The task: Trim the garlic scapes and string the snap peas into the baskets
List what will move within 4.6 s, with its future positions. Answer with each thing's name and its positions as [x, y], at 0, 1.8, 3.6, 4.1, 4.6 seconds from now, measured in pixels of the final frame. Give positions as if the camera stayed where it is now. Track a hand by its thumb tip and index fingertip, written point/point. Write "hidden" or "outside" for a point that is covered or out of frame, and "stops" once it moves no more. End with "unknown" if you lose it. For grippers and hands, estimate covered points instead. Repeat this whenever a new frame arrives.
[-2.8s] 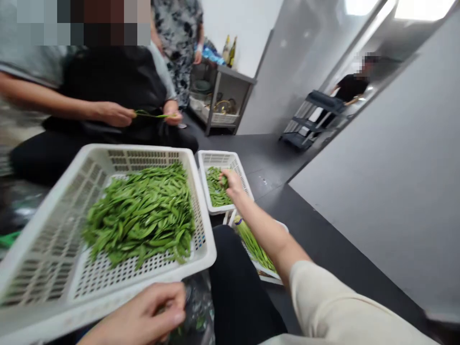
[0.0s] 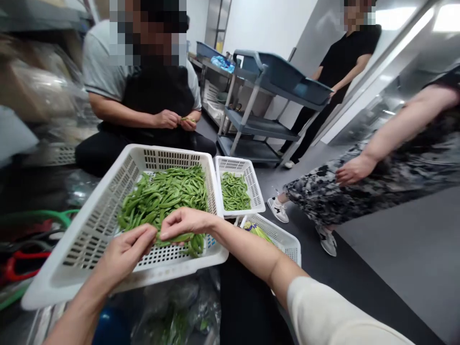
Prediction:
green snap pea pod: hidden hidden hidden [177, 226] [175, 243]
right hand: [153, 245]/[164, 242] [151, 226]/[161, 229] [172, 243]/[175, 244] [177, 222]/[183, 228] [169, 228]/[176, 235]

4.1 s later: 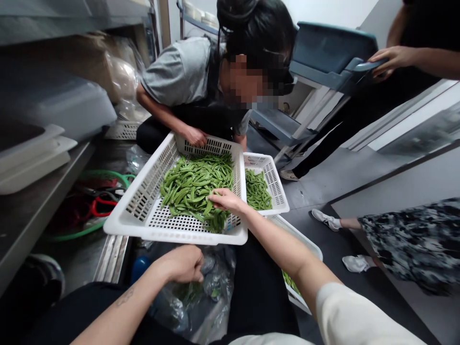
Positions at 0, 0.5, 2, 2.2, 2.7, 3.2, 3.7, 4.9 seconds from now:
green snap pea pod: [209, 200] [208, 212] [191, 204] [204, 197] hidden hidden hidden hidden
left hand: [200, 277]/[193, 275] [204, 222]/[197, 230] [187, 194]/[183, 210] [178, 187]/[177, 203] [174, 199]/[175, 192] [185, 204]/[179, 214] [181, 209]/[178, 218] [196, 208]/[191, 219]
right hand: [209, 196]/[214, 203] [204, 200]/[209, 207] [183, 211]/[194, 210] [201, 183]/[205, 188] [197, 229]/[197, 231] [203, 215]/[204, 215] [197, 224]/[192, 220] [203, 188]/[204, 190]

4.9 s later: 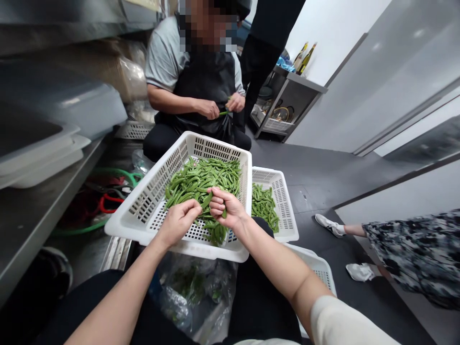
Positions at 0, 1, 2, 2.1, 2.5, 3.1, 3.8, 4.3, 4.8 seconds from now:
green snap pea pod: hidden hidden hidden hidden [200, 215] [197, 214] [209, 205] [206, 225] [207, 209]
left hand: [201, 208]/[196, 218] [205, 210]/[203, 220] [206, 296]/[205, 302] [207, 299]/[205, 306] [201, 226]/[196, 235] [195, 217]/[194, 225] [203, 211]/[195, 225] [202, 224]/[188, 235] [202, 258]/[192, 268]
right hand: [208, 189]/[209, 191] [204, 207]/[211, 212] [225, 219]/[223, 220] [221, 223]/[219, 227] [202, 216]/[205, 213] [196, 215]/[200, 216] [211, 185]/[211, 197] [208, 227]/[213, 226] [208, 210]/[206, 213]

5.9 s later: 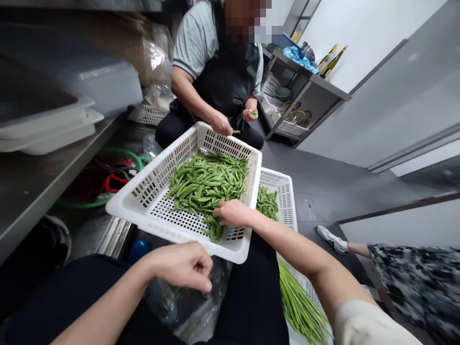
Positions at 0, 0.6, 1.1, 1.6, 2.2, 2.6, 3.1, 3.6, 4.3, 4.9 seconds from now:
green snap pea pod: hidden [211, 219] [211, 203] [216, 200] [213, 225] [211, 212] [224, 196] hidden hidden hidden
left hand: [206, 290]/[196, 291] [210, 211]/[206, 222] [209, 211]/[211, 213] [208, 208]/[203, 222] [207, 193]/[208, 198] [217, 210]/[202, 228] [212, 282]/[202, 307] [185, 295]/[191, 291] [204, 217]/[200, 223] [206, 220]/[207, 229]
right hand: [221, 222]/[219, 218] [220, 226]/[220, 228] [217, 203]/[218, 203] [225, 197]/[223, 204] [209, 212]/[211, 220] [214, 206]/[213, 210] [218, 191]/[217, 193] [211, 219]/[212, 219] [207, 208]/[217, 212] [202, 204]/[213, 214]

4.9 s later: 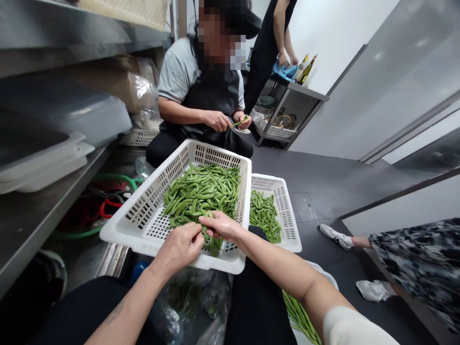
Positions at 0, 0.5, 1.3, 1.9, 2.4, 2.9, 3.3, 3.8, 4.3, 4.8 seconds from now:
green snap pea pod: [205, 230] [209, 233] [224, 207] hidden hidden hidden hidden hidden hidden hidden
green snap pea pod: hidden hidden hidden hidden [201, 223] [193, 224] [201, 235] [254, 203] hidden hidden
left hand: [199, 234]/[201, 243] [186, 215]/[188, 217] [189, 244]/[171, 262] [192, 310]/[195, 313] [196, 237]/[191, 248] [183, 227]/[183, 237] [193, 224]/[183, 239] [203, 274]/[189, 279] [190, 316]/[196, 319] [186, 230]/[183, 242]
right hand: [195, 218]/[206, 227] [206, 233]/[215, 235] [215, 200]/[207, 200] [205, 238]/[205, 237] [201, 221]/[205, 220] [197, 228]/[194, 224] [192, 239]/[197, 232] [247, 195]/[247, 198] [210, 237]/[209, 239] [200, 229]/[204, 225]

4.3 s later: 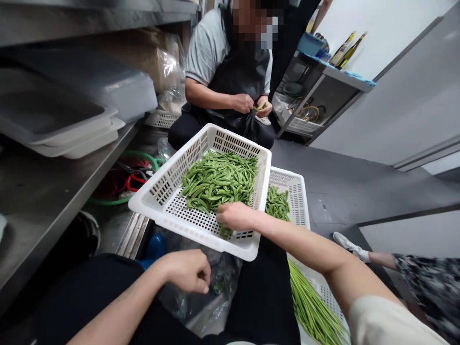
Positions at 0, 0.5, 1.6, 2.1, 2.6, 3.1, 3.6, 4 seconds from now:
green snap pea pod: hidden [213, 209] [225, 208] [226, 193] hidden hidden hidden hidden
green snap pea pod: hidden hidden hidden hidden [208, 212] [221, 203] [234, 201] [234, 199]
left hand: [202, 289]/[207, 292] [205, 212]/[201, 222] [212, 215]/[198, 227] [206, 258]/[198, 270] unknown
right hand: [224, 222]/[223, 224] [217, 213]/[221, 210] [223, 180]/[221, 207] [218, 184]/[220, 189] [207, 218]/[212, 214] [214, 191]/[222, 192] [223, 192]/[224, 193] [235, 200]/[228, 200]

